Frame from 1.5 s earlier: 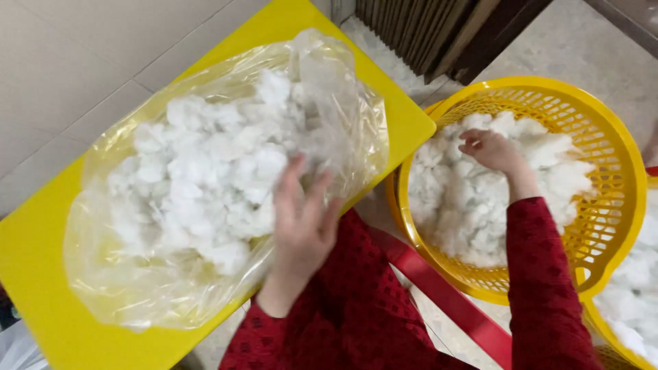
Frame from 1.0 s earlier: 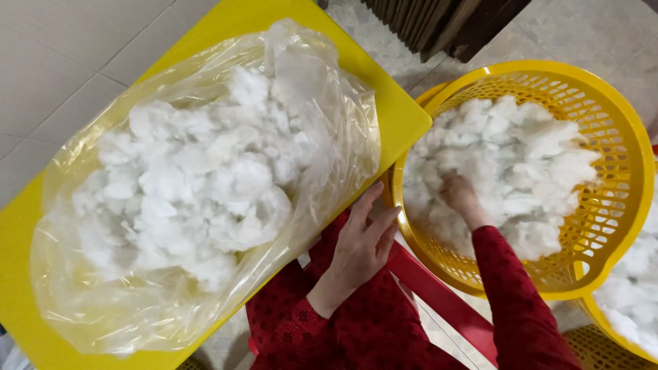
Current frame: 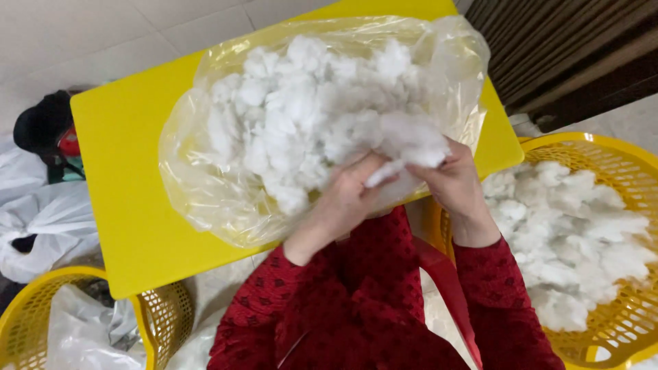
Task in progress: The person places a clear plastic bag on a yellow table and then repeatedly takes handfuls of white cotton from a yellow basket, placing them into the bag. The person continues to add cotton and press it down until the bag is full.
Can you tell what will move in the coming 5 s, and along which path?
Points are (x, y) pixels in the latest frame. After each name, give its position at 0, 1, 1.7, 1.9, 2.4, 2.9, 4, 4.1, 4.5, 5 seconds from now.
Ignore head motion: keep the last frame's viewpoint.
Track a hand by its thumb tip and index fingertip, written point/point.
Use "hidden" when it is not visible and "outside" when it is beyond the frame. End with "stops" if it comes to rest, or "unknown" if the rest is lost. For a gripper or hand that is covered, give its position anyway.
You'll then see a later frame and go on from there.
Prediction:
clear plastic bag: (321, 125) (321, 125) (321, 125) (321, 125) (321, 125) (321, 125) (321, 125) (321, 125) (327, 120) (335, 121)
handful of white cotton: (409, 146) (351, 148) hidden hidden hidden hidden hidden hidden hidden hidden
handful of white cotton: hidden hidden hidden (504, 251) (546, 235) (420, 126) hidden hidden hidden hidden
left hand: (387, 185)/(392, 168) (307, 188)/(291, 150) (501, 245)/(514, 225) (503, 241)/(514, 225) (537, 211)/(527, 185) (372, 114)/(369, 100) (332, 126)/(340, 81) (337, 126)/(345, 75) (371, 166)/(415, 112) (360, 164)/(366, 116)
right hand: (409, 169)/(407, 142) (374, 182)/(360, 150) (469, 252)/(466, 245) (511, 246)/(507, 243) (587, 246)/(577, 234) (472, 120)/(471, 116) (414, 94)/(410, 49) (417, 109)/(417, 48) (422, 157)/(419, 147) (434, 160)/(447, 157)

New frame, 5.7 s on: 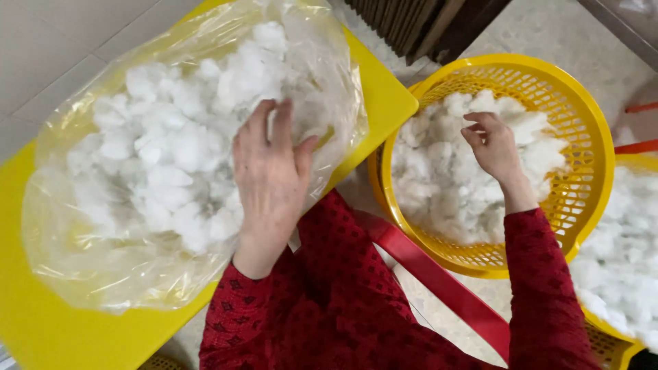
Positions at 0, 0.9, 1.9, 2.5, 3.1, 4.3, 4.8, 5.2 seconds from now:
handful of white cotton: hidden (474, 129) (178, 174) (229, 119) hidden hidden hidden hidden
handful of white cotton: hidden hidden hidden hidden hidden (421, 179) (330, 173) (127, 194)
left hand: (311, 140)/(286, 104) (413, 166)/(411, 139) (94, 207)/(80, 193) (179, 181)/(163, 147) (275, 176)/(273, 146) (407, 180)/(408, 159) (305, 190)/(298, 162) (70, 248)/(33, 226)
right hand: (464, 131)/(466, 117) (482, 133)/(483, 129) (258, 122)/(257, 111) (294, 87)/(279, 74) (304, 169)/(297, 155) (432, 179)/(427, 169) (330, 171)/(325, 150) (169, 177)/(168, 155)

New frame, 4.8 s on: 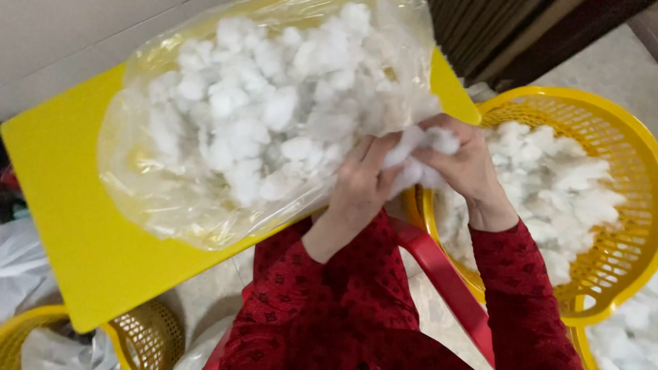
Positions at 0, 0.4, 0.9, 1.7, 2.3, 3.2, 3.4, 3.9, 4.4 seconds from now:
handful of white cotton: (417, 154) (226, 121) hidden hidden hidden hidden hidden hidden hidden
handful of white cotton: hidden hidden hidden hidden hidden (643, 182) (634, 176) (395, 96) hidden
left hand: (387, 164)/(393, 134) (161, 156)/(142, 125) (222, 195)/(227, 168) (390, 160)/(400, 139) (467, 215)/(472, 201) (542, 231)/(533, 160) (517, 222)/(526, 176) (313, 139)/(315, 99) (242, 152)/(247, 151)
right hand: (416, 153)/(417, 131) (267, 116)/(272, 95) (291, 149)/(264, 118) (442, 135)/(429, 127) (489, 217)/(519, 196) (613, 180)/(618, 167) (597, 168)/(603, 160) (395, 105)/(392, 104) (299, 131)/(283, 108)

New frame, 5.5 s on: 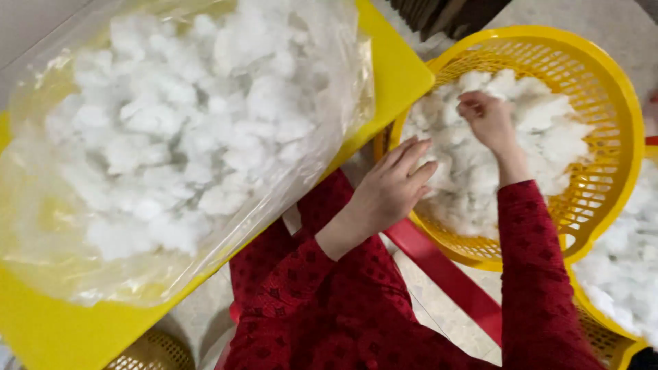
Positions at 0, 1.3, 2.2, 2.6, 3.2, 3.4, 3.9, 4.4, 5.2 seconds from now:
handful of white cotton: hidden (193, 106) (186, 76) hidden hidden hidden hidden hidden hidden
left hand: (430, 190)/(437, 162) (99, 165)/(88, 141) (140, 96)/(128, 112) (209, 155)/(168, 104) (205, 122)/(154, 63) (236, 147)/(206, 80) (189, 127)/(178, 60) (436, 203)/(449, 182) (427, 157)/(420, 139)
right hand: (458, 107)/(460, 97) (251, 46)/(245, 34) (228, 57)/(222, 57) (255, 107)/(236, 56) (239, 74)/(227, 46) (282, 106)/(271, 86) (311, 65)/(282, 51) (441, 123)/(442, 111) (488, 130)/(488, 130)

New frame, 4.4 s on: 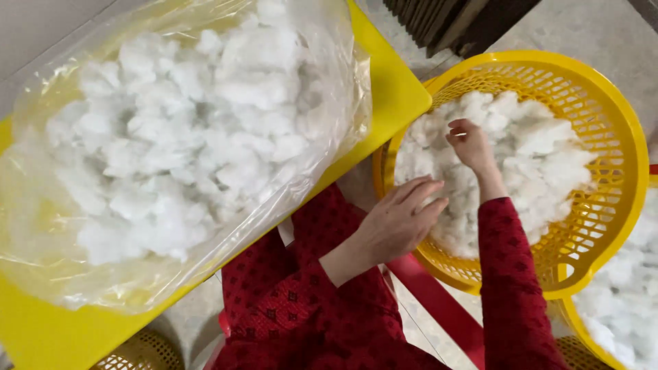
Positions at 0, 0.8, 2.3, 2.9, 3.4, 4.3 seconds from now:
left hand: (432, 218)/(447, 197) (429, 168)/(423, 150) (265, 162)/(253, 100) (262, 108)/(259, 51) (436, 227)/(444, 202) (426, 204)/(407, 149)
right hand: (449, 133)/(451, 121) (496, 143)/(496, 143) (273, 131)/(277, 84) (344, 132)/(329, 89) (416, 172)/(426, 151) (485, 203)/(476, 182)

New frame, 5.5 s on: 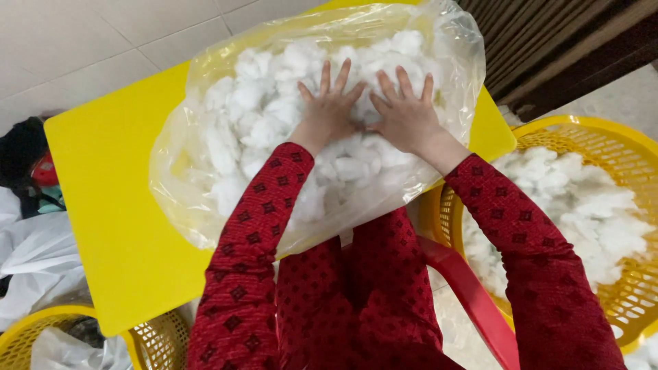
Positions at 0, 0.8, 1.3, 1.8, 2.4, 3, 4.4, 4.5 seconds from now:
clear plastic bag: (317, 125) (319, 127) (324, 124) (345, 126) (317, 133) stops
left hand: (357, 127)/(359, 81) (372, 140)/(379, 80) (388, 111)/(413, 66) (413, 152)/(429, 139) (559, 161)/(597, 139) (579, 216)/(576, 186) (357, 152)/(366, 105) (348, 148)/(361, 100)
right hand: (369, 132)/(372, 92) (429, 130)/(421, 115) (452, 121)/(436, 110) (471, 106)/(472, 80) (486, 211)/(495, 189) (570, 241)/(563, 235) (380, 140)/(386, 92) (399, 135)/(396, 80)

